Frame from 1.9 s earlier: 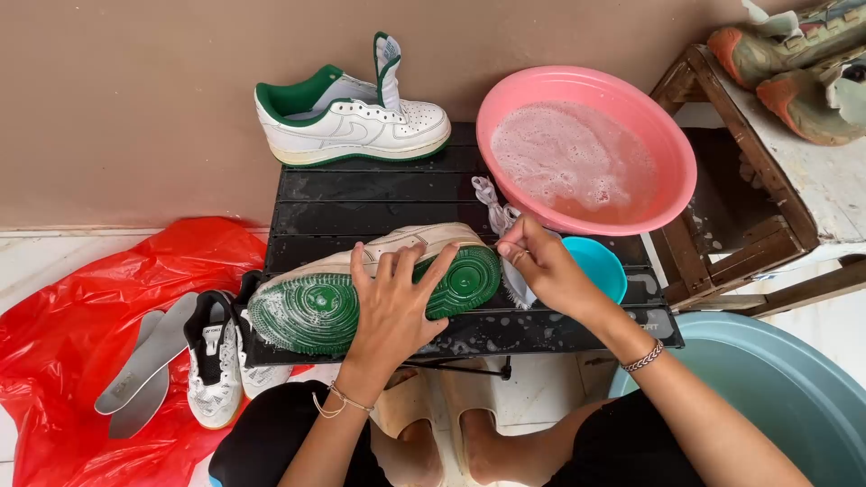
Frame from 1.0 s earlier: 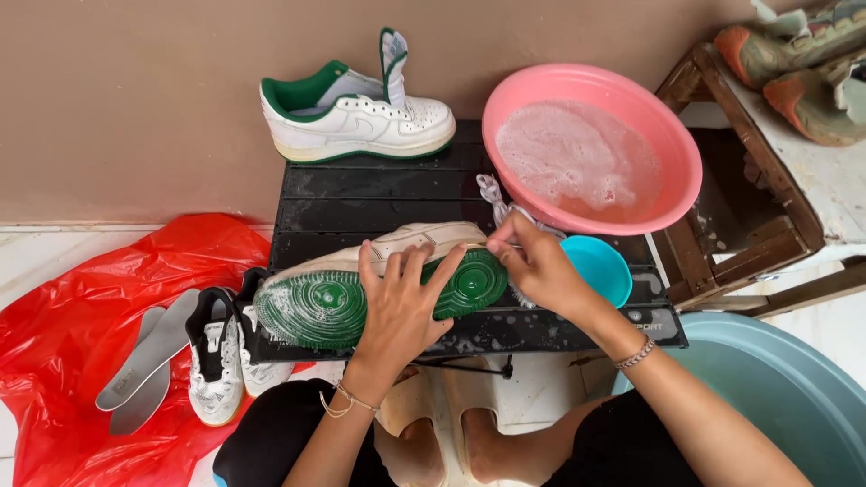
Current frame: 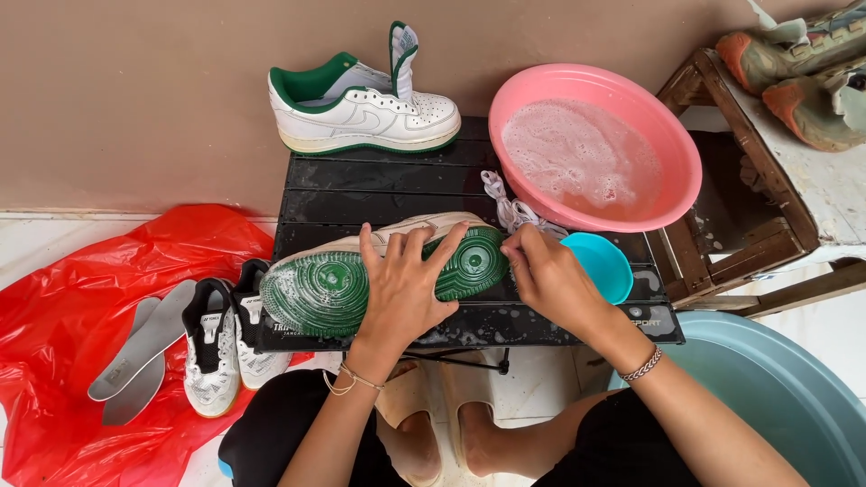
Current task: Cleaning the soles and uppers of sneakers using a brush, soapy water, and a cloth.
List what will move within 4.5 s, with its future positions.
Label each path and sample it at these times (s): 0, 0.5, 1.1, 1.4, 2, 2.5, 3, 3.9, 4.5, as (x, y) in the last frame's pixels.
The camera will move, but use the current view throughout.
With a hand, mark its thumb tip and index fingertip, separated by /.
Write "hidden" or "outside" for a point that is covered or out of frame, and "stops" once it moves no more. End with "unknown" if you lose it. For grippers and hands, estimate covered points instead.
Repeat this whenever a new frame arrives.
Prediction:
right hand: (509, 250)/(508, 253) (526, 252)/(527, 254) (509, 245)/(513, 246) (513, 246)/(511, 257) (506, 268)/(511, 272) (492, 248)/(497, 251) (500, 256)/(504, 262) (505, 241)/(512, 245) (506, 262)/(512, 270)

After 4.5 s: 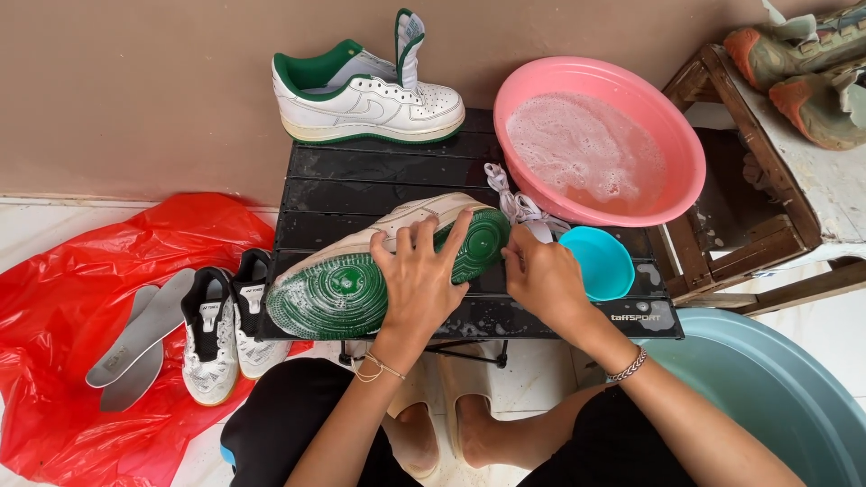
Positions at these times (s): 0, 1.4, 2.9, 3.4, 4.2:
left hand: (457, 282)/(469, 213) (456, 286)/(466, 216) (459, 282)/(451, 214) stops
right hand: (509, 254)/(515, 263) (490, 243)/(492, 245) (476, 260)/(481, 262) (468, 262)/(470, 266) (476, 244)/(480, 249)

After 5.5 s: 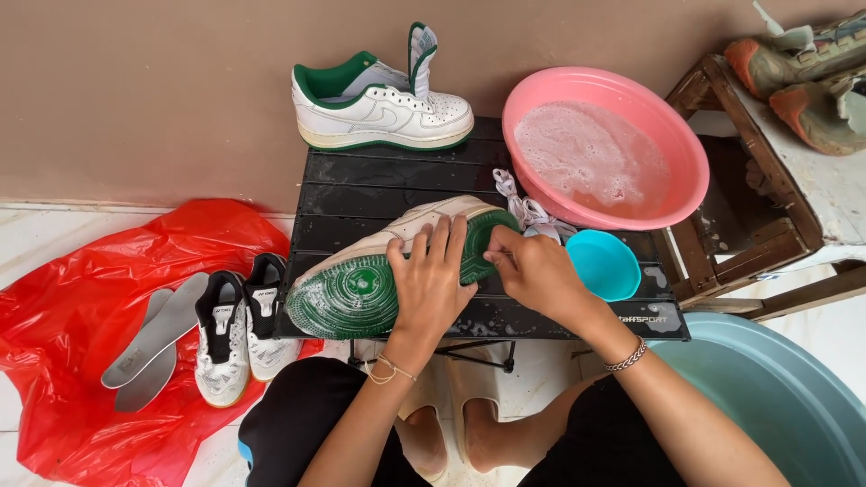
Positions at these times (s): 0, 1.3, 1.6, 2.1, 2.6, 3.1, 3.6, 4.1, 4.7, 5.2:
left hand: (465, 277)/(463, 215) (469, 282)/(468, 225) (468, 286)/(465, 223) (470, 280)/(463, 222) (466, 283)/(470, 226) (445, 299)/(458, 223) (448, 295)/(457, 219) (451, 288)/(453, 213) (454, 280)/(452, 212) (449, 278)/(452, 213)
right hand: (496, 255)/(498, 261) (499, 279)/(481, 266) (497, 262)/(501, 263) (492, 276)/(473, 266) (487, 269)/(490, 280) (493, 274)/(489, 264) (490, 261)/(489, 265) (481, 262)/(484, 268) (469, 280)/(470, 287) (470, 292)/(465, 288)

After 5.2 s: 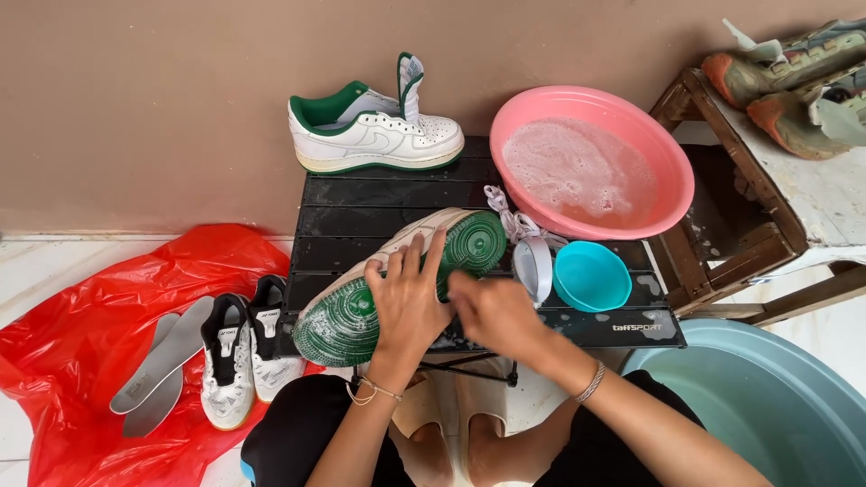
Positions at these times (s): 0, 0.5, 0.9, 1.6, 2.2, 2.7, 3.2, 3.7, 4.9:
small turquoise plastic bowl: (591, 276) (590, 277) (594, 277) (588, 274) (580, 279) (550, 258) (582, 256) (590, 275) (587, 278)
left hand: (443, 293)/(442, 230) (449, 301)/(452, 236) (451, 304)/(459, 237) (452, 304)/(459, 236) (455, 301)/(474, 239) (453, 303)/(469, 241) (457, 303)/(471, 258) stops
right hand: (463, 306)/(458, 303) (584, 288)/(579, 292) (488, 277)/(482, 274) (565, 297)/(570, 284) (567, 308)/(562, 300) (546, 294)/(539, 293) (562, 288)/(562, 287) (565, 299)/(577, 300) (500, 275)/(494, 273)

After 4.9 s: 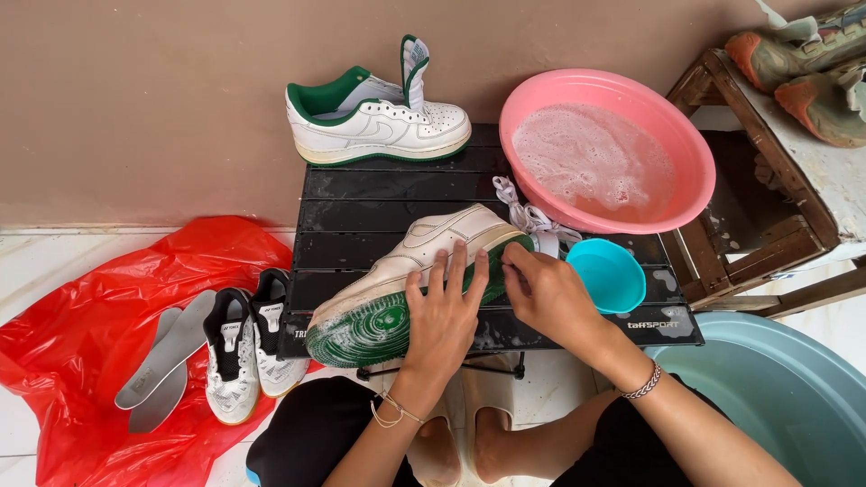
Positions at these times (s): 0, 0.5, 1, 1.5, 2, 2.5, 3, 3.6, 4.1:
right hand: (511, 273)/(504, 271) (496, 264)/(497, 262) (501, 252)/(501, 255) (502, 262)/(502, 267) (498, 264)/(500, 267) (509, 260)/(507, 264) (505, 267)/(502, 271) (511, 267)/(505, 269) (506, 241)/(497, 255)

